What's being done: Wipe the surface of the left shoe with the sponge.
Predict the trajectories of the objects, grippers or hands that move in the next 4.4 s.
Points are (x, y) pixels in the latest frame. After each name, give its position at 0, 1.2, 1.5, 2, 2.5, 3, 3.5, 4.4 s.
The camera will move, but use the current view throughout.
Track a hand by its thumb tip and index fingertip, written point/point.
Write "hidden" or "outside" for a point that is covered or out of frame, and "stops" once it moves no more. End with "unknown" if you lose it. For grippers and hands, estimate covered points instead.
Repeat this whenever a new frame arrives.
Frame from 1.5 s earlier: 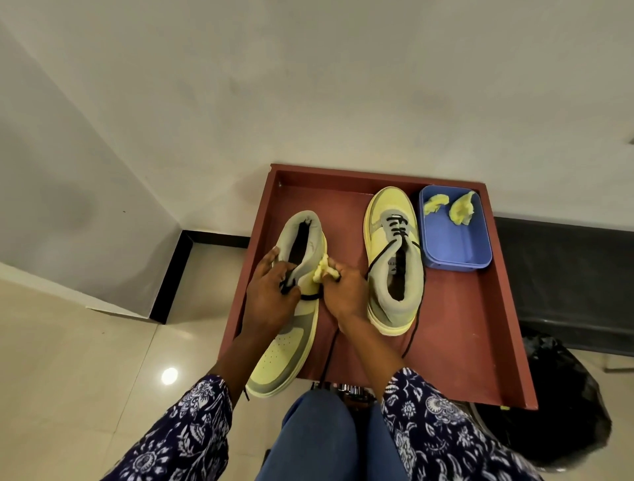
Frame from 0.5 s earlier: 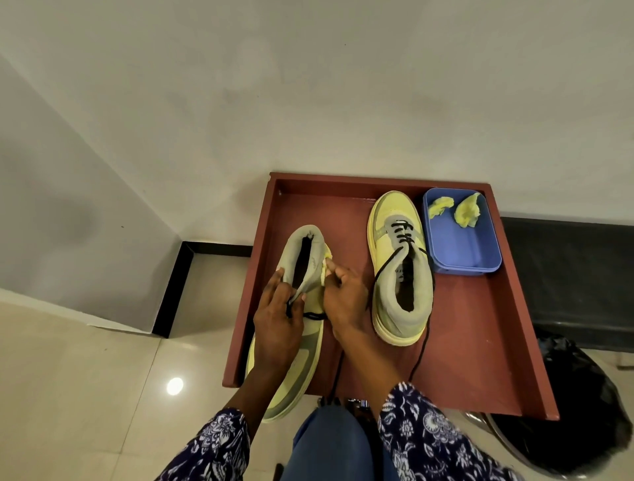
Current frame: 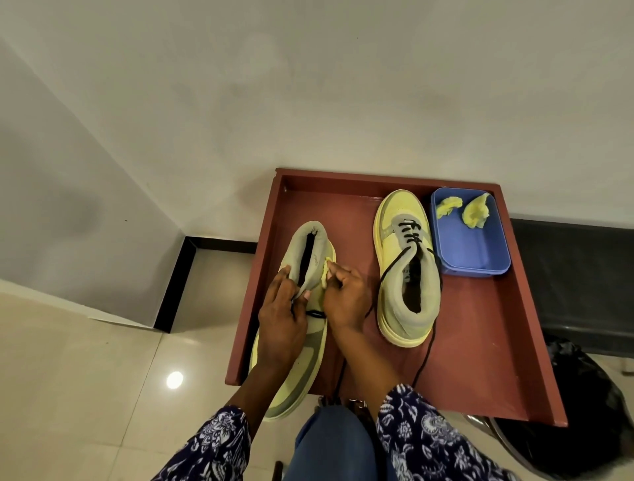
yellow sponge piece: (326, 273) (324, 268) (323, 274) (320, 284) (325, 256) (329, 242) (332, 272) (332, 249)
left hand: (303, 292)/(300, 287) (297, 289)/(299, 281) (296, 289)/(301, 285) (298, 288)/(294, 273) stops
right hand: (334, 271)/(330, 258) (331, 267)/(329, 254) (330, 247)/(319, 231) (321, 288)/(322, 274) (333, 257)/(327, 244) (335, 250)/(323, 239) (339, 280)/(334, 264) (330, 248)/(321, 245)

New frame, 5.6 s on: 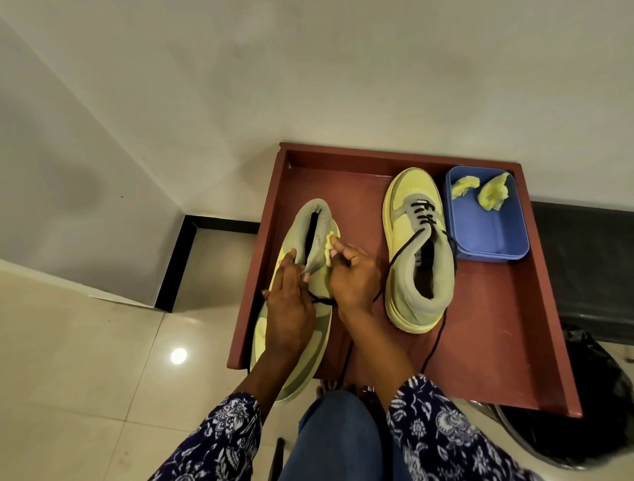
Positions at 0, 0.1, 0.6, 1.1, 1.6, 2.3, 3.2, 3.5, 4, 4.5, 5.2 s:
yellow and grey sneaker: (305, 295) (306, 294) (306, 294) (309, 291) (308, 290) (303, 290) (307, 292) (307, 291) (310, 292) (315, 284) (335, 277)
yellow sponge piece: (330, 248) (334, 235) (336, 219) (343, 262) (342, 243) (323, 257) (338, 231) (338, 273) (351, 272) (376, 262) (415, 246)
left hand: (303, 275)/(305, 260) (303, 275)/(308, 262) (304, 275)/(308, 267) (304, 276)/(307, 261) (301, 275)/(304, 260) (301, 272)/(305, 263) (298, 275)/(305, 264) (301, 272)/(304, 260) (332, 251)/(316, 241) (334, 249)/(326, 243) (362, 242)/(351, 224)
right hand: (334, 249)/(334, 235) (336, 239)/(335, 227) (338, 226)/(326, 213) (341, 271)/(339, 248) (343, 243)/(337, 235) (323, 267)/(319, 252) (341, 242)/(332, 230) (343, 284)/(330, 268) (352, 272)/(343, 255) (377, 265)/(376, 244) (423, 249)/(419, 229)

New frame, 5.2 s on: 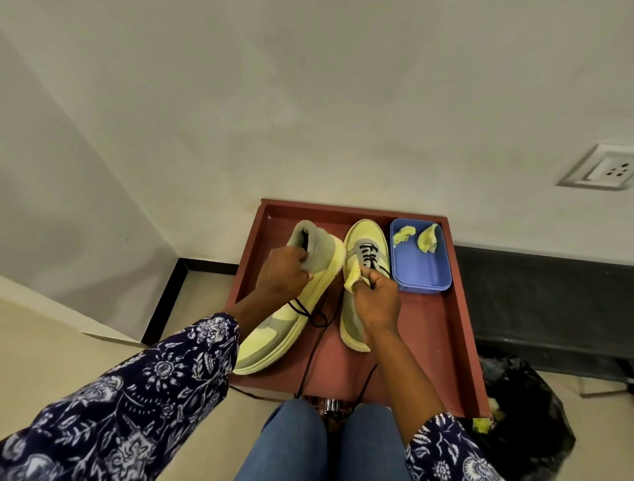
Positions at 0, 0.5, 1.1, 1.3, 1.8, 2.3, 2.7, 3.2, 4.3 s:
yellow and grey sneaker: (293, 300) (332, 258) (303, 280) (302, 282) (303, 281) (300, 281) (299, 280) (297, 278) (291, 297)
yellow sponge piece: (354, 276) (389, 285) (345, 321) (335, 330) (322, 328) (308, 344) (305, 340) (303, 342) (315, 335)
left hand: (313, 272)/(307, 259) (307, 260)/(324, 247) (275, 295)/(295, 289) (275, 306)/(293, 298) (296, 308)/(310, 297) (305, 321)/(309, 312) (305, 319)/(309, 312) (310, 327)/(308, 314) (290, 343)/(284, 336)
right hand: (358, 278)/(357, 264) (391, 287)/(395, 275) (347, 325)/(353, 305) (339, 335)/(344, 313) (325, 333)/(332, 320) (314, 344)/(317, 346) (310, 340)/(315, 342) (308, 345)/(306, 349) (321, 342)/(316, 334)

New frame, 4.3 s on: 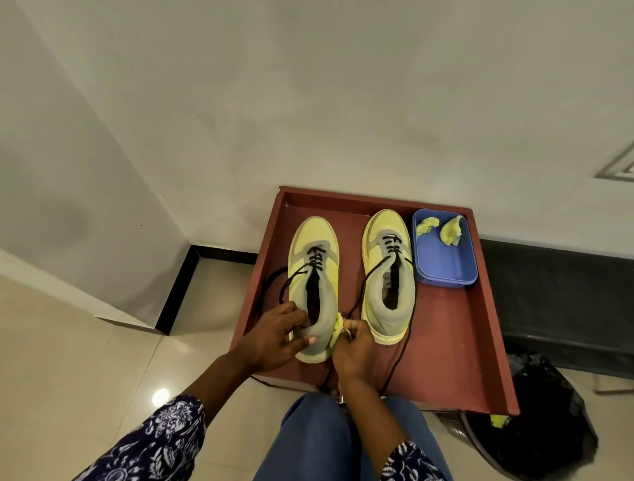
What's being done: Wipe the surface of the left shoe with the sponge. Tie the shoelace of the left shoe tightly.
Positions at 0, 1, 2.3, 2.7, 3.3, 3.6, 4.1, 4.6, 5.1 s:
yellow sponge piece: (339, 327) (330, 339) (438, 259) (444, 256) (435, 267) (448, 268) stops
black shoelace: (313, 261) (313, 261) (313, 261) (313, 261) (313, 261) (313, 261) (302, 277) (307, 272) (311, 264)
left hand: (316, 335)/(307, 328) (318, 346)/(311, 335) (434, 265)/(439, 255) (442, 278)/(445, 255) (407, 253)/(413, 239) (306, 243)/(311, 236) (292, 287)/(297, 275) (301, 267)/(309, 266) (309, 270)/(310, 261)
right hand: (343, 334)/(338, 325) (336, 348)/(328, 334) (457, 265)/(454, 260) (462, 268)/(456, 257) (442, 253)/(438, 246) (357, 252)/(349, 247) (315, 279)/(307, 275) (320, 274)/(314, 271) (326, 258)/(317, 257)

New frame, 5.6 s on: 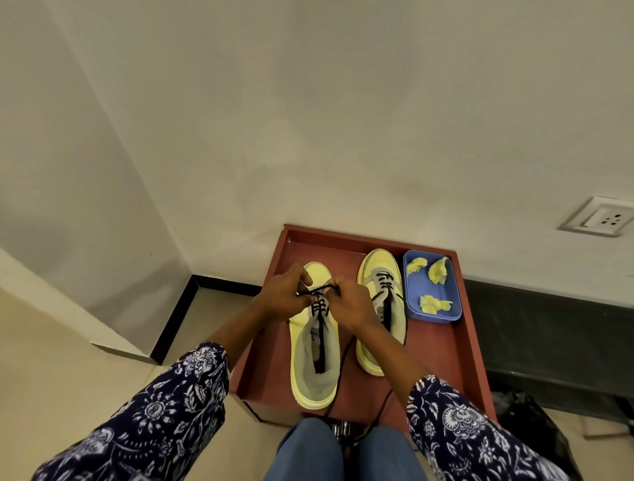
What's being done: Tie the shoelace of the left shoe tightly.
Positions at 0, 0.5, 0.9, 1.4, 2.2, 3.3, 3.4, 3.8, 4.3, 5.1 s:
black shoelace: (318, 294) (319, 292) (319, 286) (319, 285) (321, 274) (309, 224) (309, 218) (313, 201) (325, 199) (325, 198)
left hand: (315, 296)/(310, 283) (312, 287)/(313, 283) (321, 265)/(321, 268) (320, 259)/(322, 261) (307, 238)/(311, 244) (295, 107)/(312, 118) (299, 92)/(313, 101) (319, 22)/(318, 20) outside outside
right hand: (330, 286)/(325, 290) (329, 287)/(329, 297) (325, 285)/(329, 299) (320, 266)/(332, 282) (322, 248)/(319, 265) (350, 106)/(341, 118) (357, 83)/(344, 95) (366, 7)/(353, 27) outside/(364, 9) outside/(362, 3)

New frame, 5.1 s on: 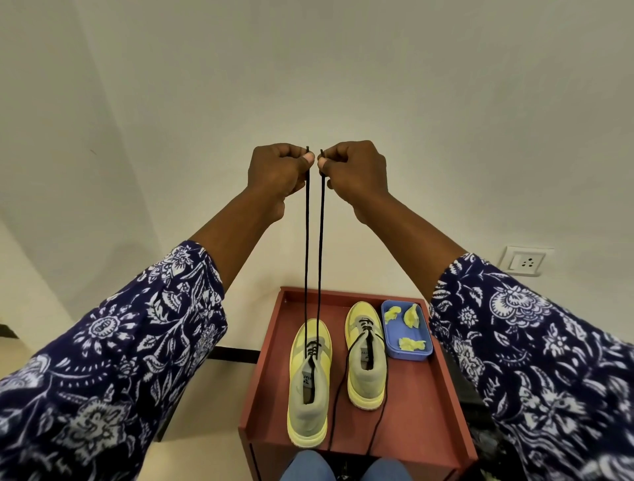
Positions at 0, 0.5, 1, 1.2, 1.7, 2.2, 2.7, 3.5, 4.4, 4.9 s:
black shoelace: (307, 251) (307, 250) (307, 250) (307, 251) (288, 288) (310, 351) (312, 355) (313, 344) stops
left hand: (311, 158)/(313, 157) (312, 157)/(313, 157) (312, 157)/(314, 155) (312, 160)/(314, 159) (290, 221)/(291, 223) (274, 313)/(276, 310) (297, 358)/(298, 374) (308, 349)/(311, 350) (314, 346)/(315, 351) (309, 344)/(313, 348)
right hand: (321, 159)/(317, 163) (322, 159)/(319, 163) (321, 158)/(317, 161) (319, 161)/(315, 163) (332, 220)/(328, 222) (334, 319)/(336, 305) (332, 352)/(329, 369) (319, 343)/(319, 342) (323, 350)/(314, 347) (318, 348)/(317, 350)

